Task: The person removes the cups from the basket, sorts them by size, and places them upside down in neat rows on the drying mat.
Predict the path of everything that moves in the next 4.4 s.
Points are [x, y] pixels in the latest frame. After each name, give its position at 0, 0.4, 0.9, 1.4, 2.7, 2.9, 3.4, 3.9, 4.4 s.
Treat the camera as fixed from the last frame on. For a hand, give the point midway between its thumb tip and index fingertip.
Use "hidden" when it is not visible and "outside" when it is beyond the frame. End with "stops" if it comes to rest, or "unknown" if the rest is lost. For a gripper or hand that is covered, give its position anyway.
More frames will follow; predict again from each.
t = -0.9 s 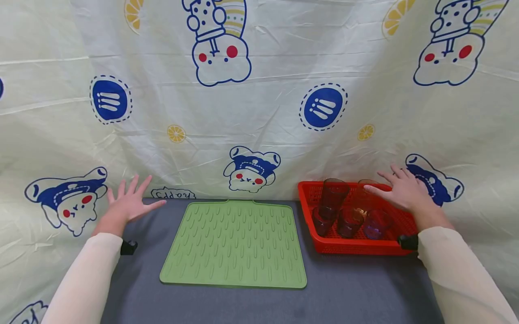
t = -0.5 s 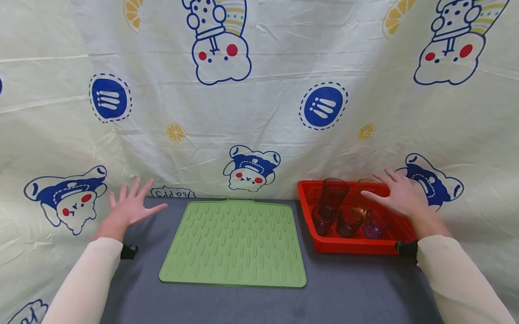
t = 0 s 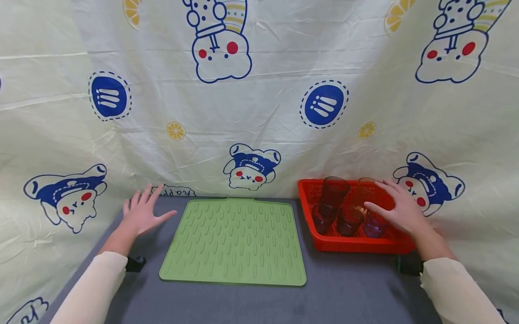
left hand: [181, 197] [196, 208] [216, 222] [237, 239] [258, 249] [259, 247] [261, 245] [262, 237] [263, 234]
right hand: [378, 193] [382, 202] [388, 206] [390, 211] [384, 215] [384, 216] [386, 217] [384, 211] [382, 210]

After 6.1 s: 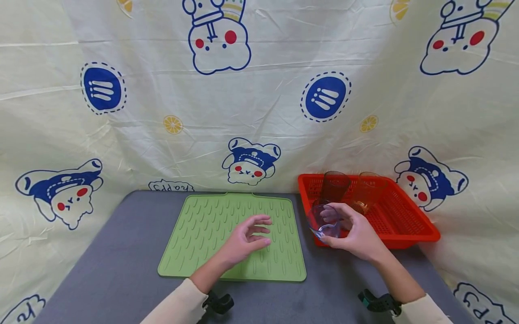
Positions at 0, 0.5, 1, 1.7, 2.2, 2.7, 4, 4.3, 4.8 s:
small clear blue glass: [325, 222] [305, 226] [294, 227] [287, 228] [286, 229] [282, 227] [274, 234] [270, 237] [266, 238]
left hand: [280, 227] [283, 225] [286, 226] [286, 225] [284, 227] [279, 225] [271, 231] [266, 235] [246, 241]
right hand: [331, 222] [313, 225] [300, 226] [291, 228] [290, 229] [290, 225] [288, 231] [285, 233] [282, 234]

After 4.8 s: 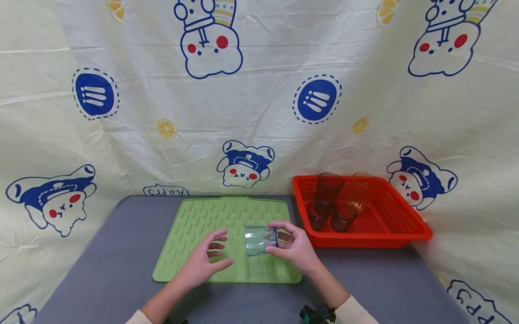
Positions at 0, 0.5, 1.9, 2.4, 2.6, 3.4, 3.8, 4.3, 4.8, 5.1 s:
small clear blue glass: [260, 239] [259, 237] [251, 218] [238, 211] [232, 211] [215, 211] [207, 211] [200, 212] [196, 214] [196, 214]
left hand: [241, 243] [213, 243] [184, 255] unknown
right hand: [276, 236] [275, 234] [266, 215] [255, 207] [247, 205] [226, 206] [219, 204] [210, 204] stops

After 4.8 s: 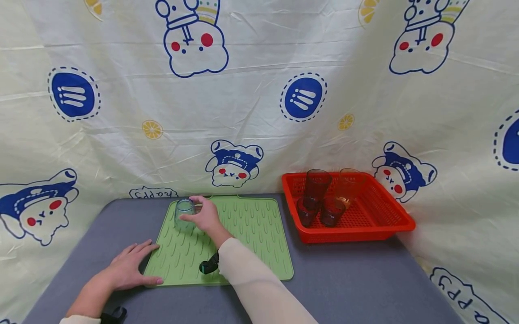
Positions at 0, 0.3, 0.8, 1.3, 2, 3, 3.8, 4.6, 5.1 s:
right hand: [195, 206] [196, 207] [195, 207] [196, 209] [204, 212] [239, 223] [276, 227] [320, 205] [337, 193]

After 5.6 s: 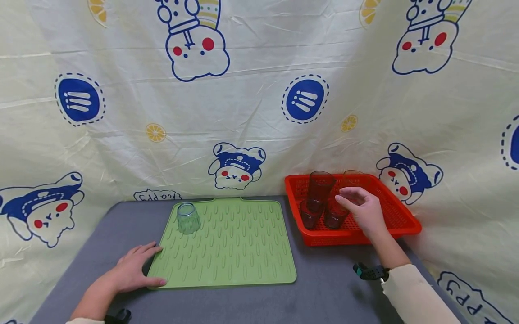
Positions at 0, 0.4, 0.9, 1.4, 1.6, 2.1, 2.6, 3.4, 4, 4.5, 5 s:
left hand: [175, 261] [175, 261] [175, 261] [180, 260] [184, 259] [196, 256] [206, 253] [226, 250] [234, 250] [238, 247] [242, 245]
right hand: [346, 192] [346, 194] [344, 196] [343, 200] [343, 201] [343, 205] [344, 207] [342, 210] [341, 207] stops

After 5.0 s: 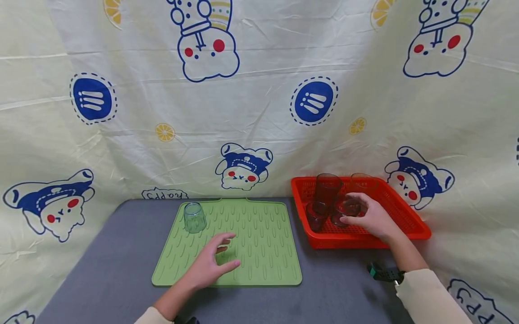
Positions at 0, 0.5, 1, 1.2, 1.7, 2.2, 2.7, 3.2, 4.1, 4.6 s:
small smoky gray glass: [344, 212] [338, 212] [322, 219] [312, 223] [291, 235] [275, 242] [269, 244] [267, 246] [265, 247] [262, 245]
left hand: [248, 245] [251, 244] [254, 243] [255, 241] [261, 241] [265, 241] [267, 242] [269, 241] [268, 243] [260, 242]
right hand: [350, 206] [343, 206] [327, 214] [317, 220] [297, 232] [282, 240] [277, 243] [273, 246] [271, 245] [275, 240]

